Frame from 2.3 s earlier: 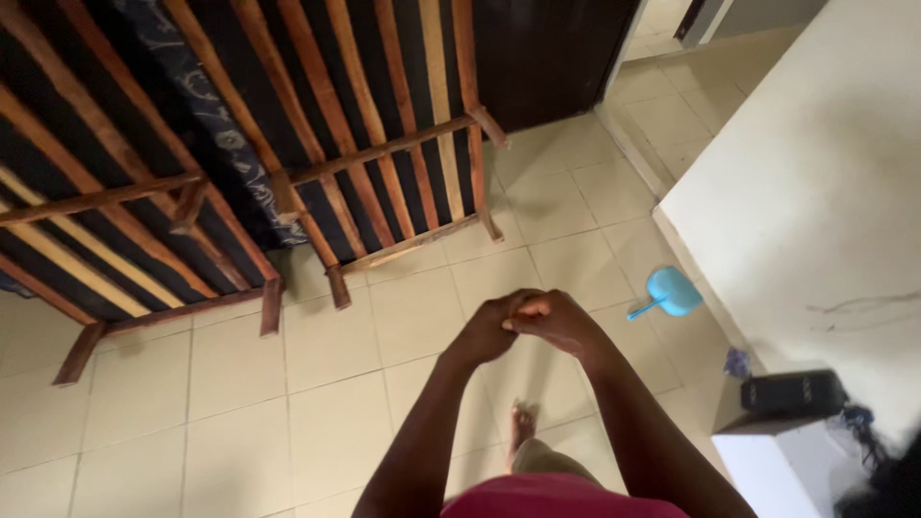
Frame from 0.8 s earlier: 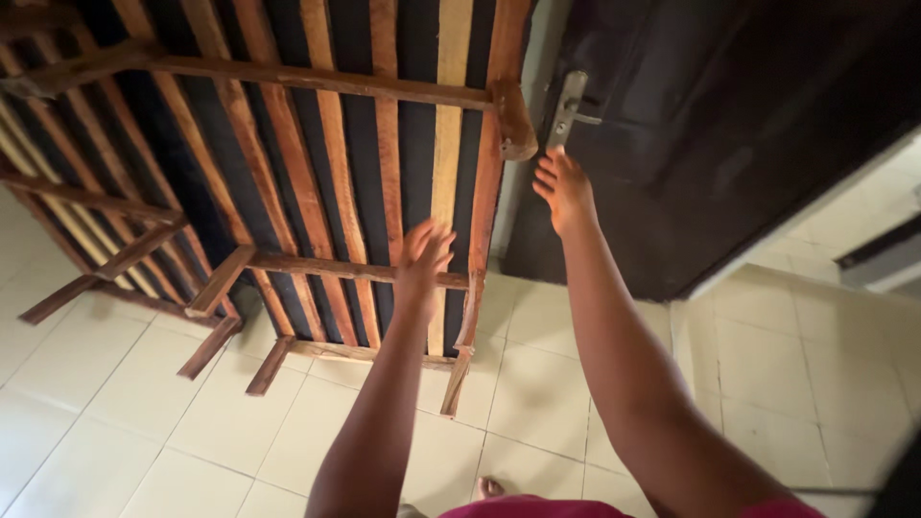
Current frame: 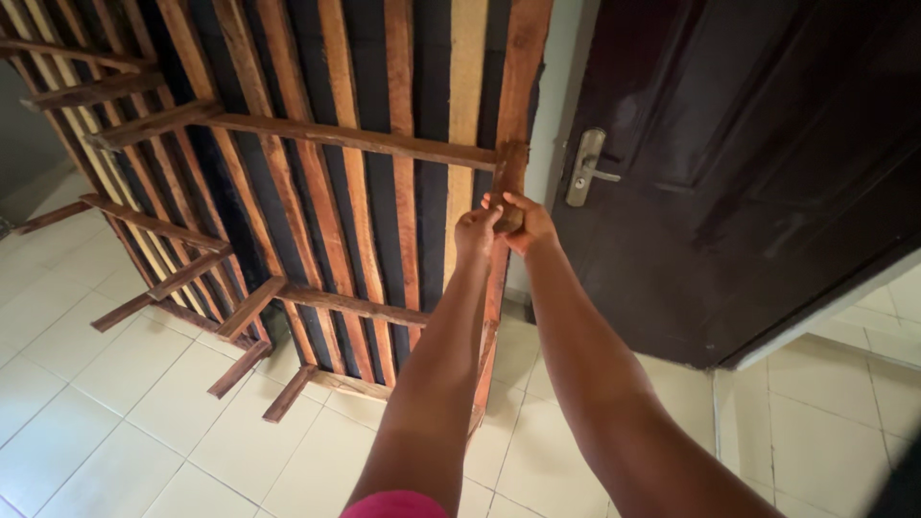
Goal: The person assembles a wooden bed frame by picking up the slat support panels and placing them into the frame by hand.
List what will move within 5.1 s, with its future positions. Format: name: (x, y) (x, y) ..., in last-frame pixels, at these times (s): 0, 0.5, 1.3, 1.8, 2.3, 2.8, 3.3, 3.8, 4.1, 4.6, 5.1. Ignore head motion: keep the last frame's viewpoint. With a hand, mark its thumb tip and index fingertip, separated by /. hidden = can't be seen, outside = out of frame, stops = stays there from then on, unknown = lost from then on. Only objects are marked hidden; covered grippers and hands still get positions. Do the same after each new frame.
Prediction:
wooden slat panel with black fabric cover: (367, 165) (363, 160) (366, 163) (366, 172) (357, 187) (346, 200) (340, 196) (322, 197) (316, 201) (316, 205) (313, 183)
left hand: (497, 209)/(498, 216) (494, 215)/(496, 213) (493, 216)/(492, 218) (491, 225)/(487, 225) (469, 224)/(470, 225) (452, 231)/(464, 241) (457, 224)/(464, 232) (445, 238)/(456, 248) (433, 243)/(443, 255) (416, 255)/(422, 260) outside
right hand: (508, 196)/(499, 191) (507, 202)/(495, 196) (506, 200)/(496, 194) (507, 209)/(497, 203) (494, 214)/(491, 212) (513, 203)/(485, 217) (534, 148)/(538, 161) (493, 152)/(510, 144) (482, 165)/(503, 150) (478, 163)/(499, 142) (472, 168)/(488, 152)

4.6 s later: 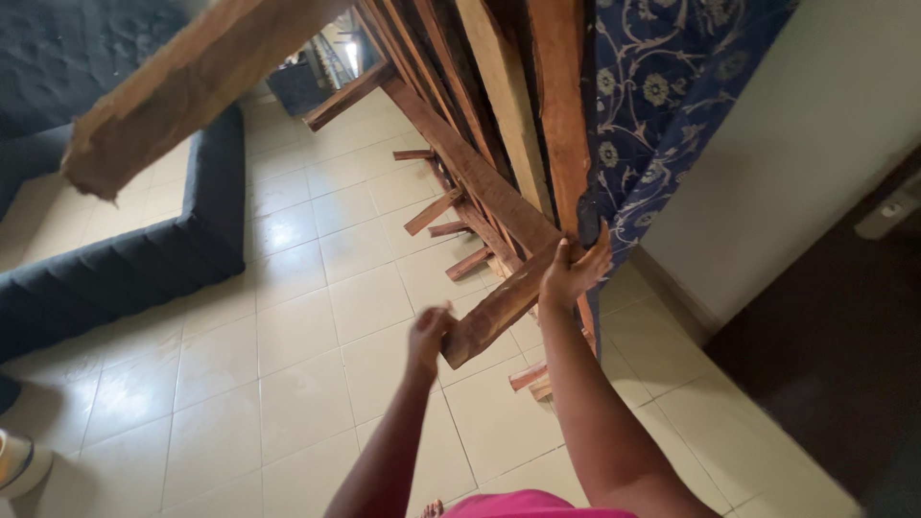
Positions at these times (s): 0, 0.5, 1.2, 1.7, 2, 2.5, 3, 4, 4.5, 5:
wooden slat panel with black fabric cover: (489, 158) (460, 161) (387, 196) (190, 278) (182, 317) (232, 331) (212, 336) (66, 383) (121, 274) (151, 190)
left hand: (443, 311)/(448, 317) outside/(66, 186) outside/(42, 242) outside outside outside outside outside outside outside
right hand: (564, 240)/(605, 225) (544, 249)/(581, 233) (498, 276)/(529, 262) (384, 355)/(409, 331) (345, 416)/(353, 372) (449, 354)/(445, 354) (418, 375)/(451, 392) (307, 373)/(347, 375) (311, 276)/(345, 282) (285, 240)/(319, 248)

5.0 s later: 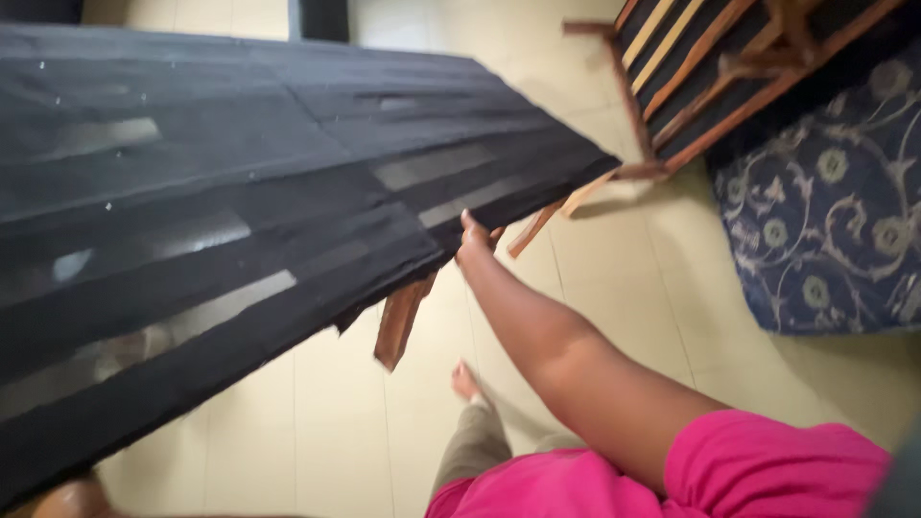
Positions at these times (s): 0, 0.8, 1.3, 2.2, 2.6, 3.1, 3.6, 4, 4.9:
wooden slat panel with black fabric cover: (317, 165) (300, 83) (277, 27) outside outside (348, 43) (330, 23) (317, 10) (310, 43)
left hand: outside (93, 131)/(81, 88) (173, 20)/outside outside (222, 163)/(230, 149) outside outside outside (89, 63)/(121, 66)
right hand: (462, 215)/(500, 229) (453, 73)/(485, 84) outside outside outside outside outside outside (207, 95)/(216, 100)

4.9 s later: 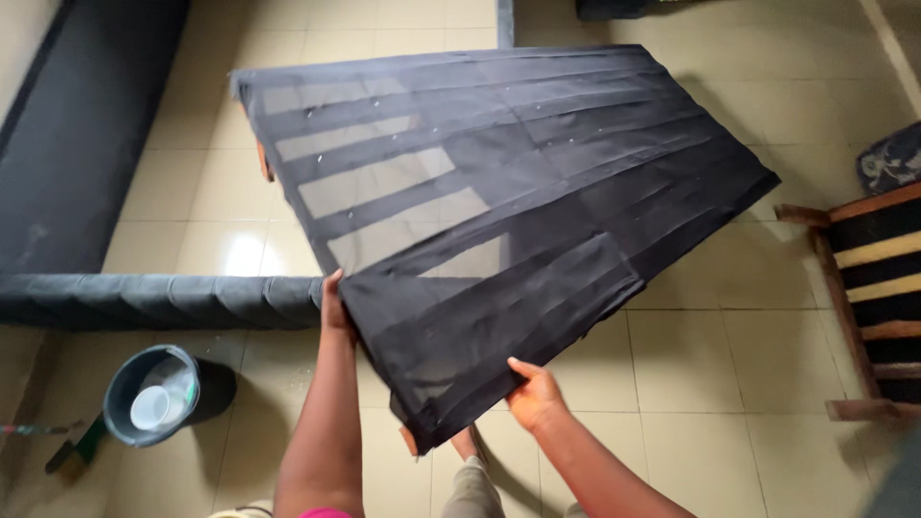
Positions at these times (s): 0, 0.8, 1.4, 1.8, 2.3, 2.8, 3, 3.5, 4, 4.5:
wooden slat panel with black fabric cover: (511, 187) (511, 225) (513, 229) (476, 204) (476, 204) (476, 204) (476, 204) (476, 204) (476, 204) (644, 227)
left hand: (336, 273)/(366, 269) (312, 319)/(332, 318) (308, 321)/(322, 334) (366, 312)/(364, 310) (632, 263)/(622, 252) (707, 178)/(705, 178) (706, 150)/(706, 156) (741, 127)/(735, 135) (737, 214)/(733, 227) (712, 232)/(705, 248)
right hand: (513, 359)/(506, 350) (442, 394)/(439, 403) (447, 403)/(443, 409) (541, 344)/(527, 347) (851, 312)/(824, 303) outside outside (917, 104)/(889, 115) (813, 129)/(782, 150) (739, 169)/(723, 191)

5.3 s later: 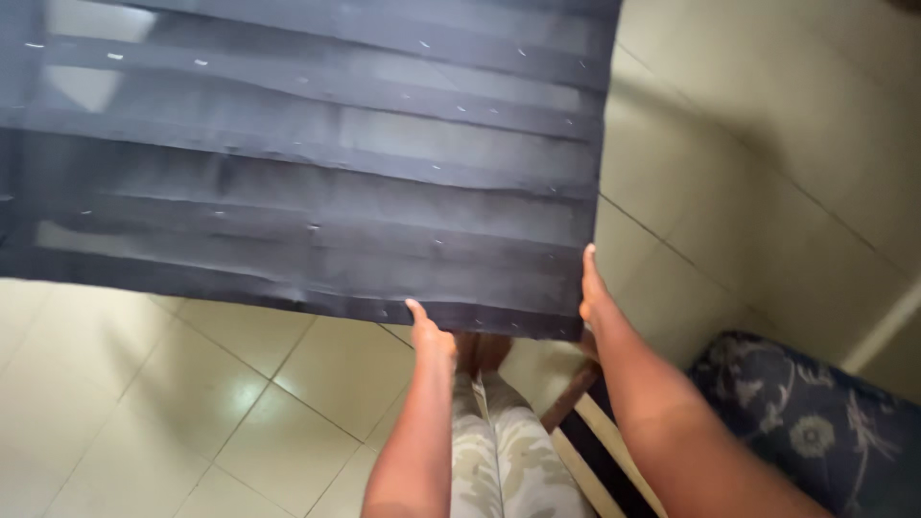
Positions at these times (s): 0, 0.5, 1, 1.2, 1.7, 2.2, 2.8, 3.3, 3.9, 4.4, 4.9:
wooden slat panel with black fabric cover: (259, 151) outside outside outside outside outside (75, 0) (95, 13) (89, 6) outside outside
left hand: (407, 296)/(433, 298) (334, 218)/(369, 227) (297, 195)/(300, 177) (296, 196)/(299, 173) (280, 165)/(290, 149) (180, 195)/(263, 136) (188, 220)/(261, 155) (194, 223)/(268, 163) (80, 140)/(136, 179) (105, 167)/(133, 189) (106, 189)/(134, 221)
right hand: (593, 242)/(574, 255) (601, 173)/(566, 187) (594, 177)/(576, 197) (609, 166)/(591, 189) (625, 138)/(613, 167) (627, 140)/(613, 169) (624, 148)/(615, 173) (623, 154)/(623, 175) (692, 120)/(630, 162) (631, 158)/(595, 191) (634, 109)/(591, 136)

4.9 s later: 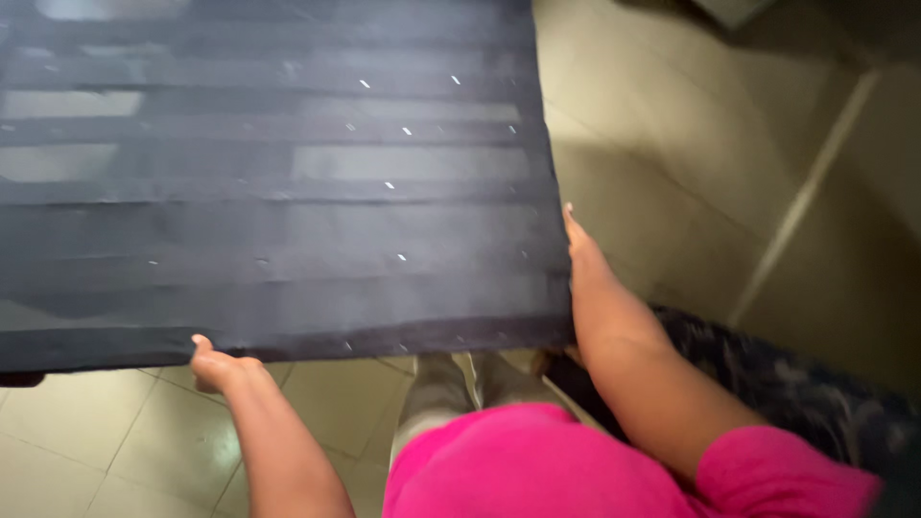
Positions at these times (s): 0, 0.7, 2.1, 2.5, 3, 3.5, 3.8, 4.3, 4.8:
wooden slat panel with black fabric cover: (230, 165) (167, 171) (177, 200) (66, 172) (24, 142) (127, 79) (36, 8) outside outside
left hand: (193, 337)/(207, 353) (184, 337)/(210, 339) (199, 317)/(208, 329) (137, 318)/(158, 318) (75, 276)/(95, 272) outside outside outside outside
right hand: (549, 199)/(525, 218) (553, 193)/(533, 207) (561, 189)/(550, 191) (564, 128)/(545, 126) (594, 61)/(566, 51) (601, 56)/(574, 33) outside outside outside

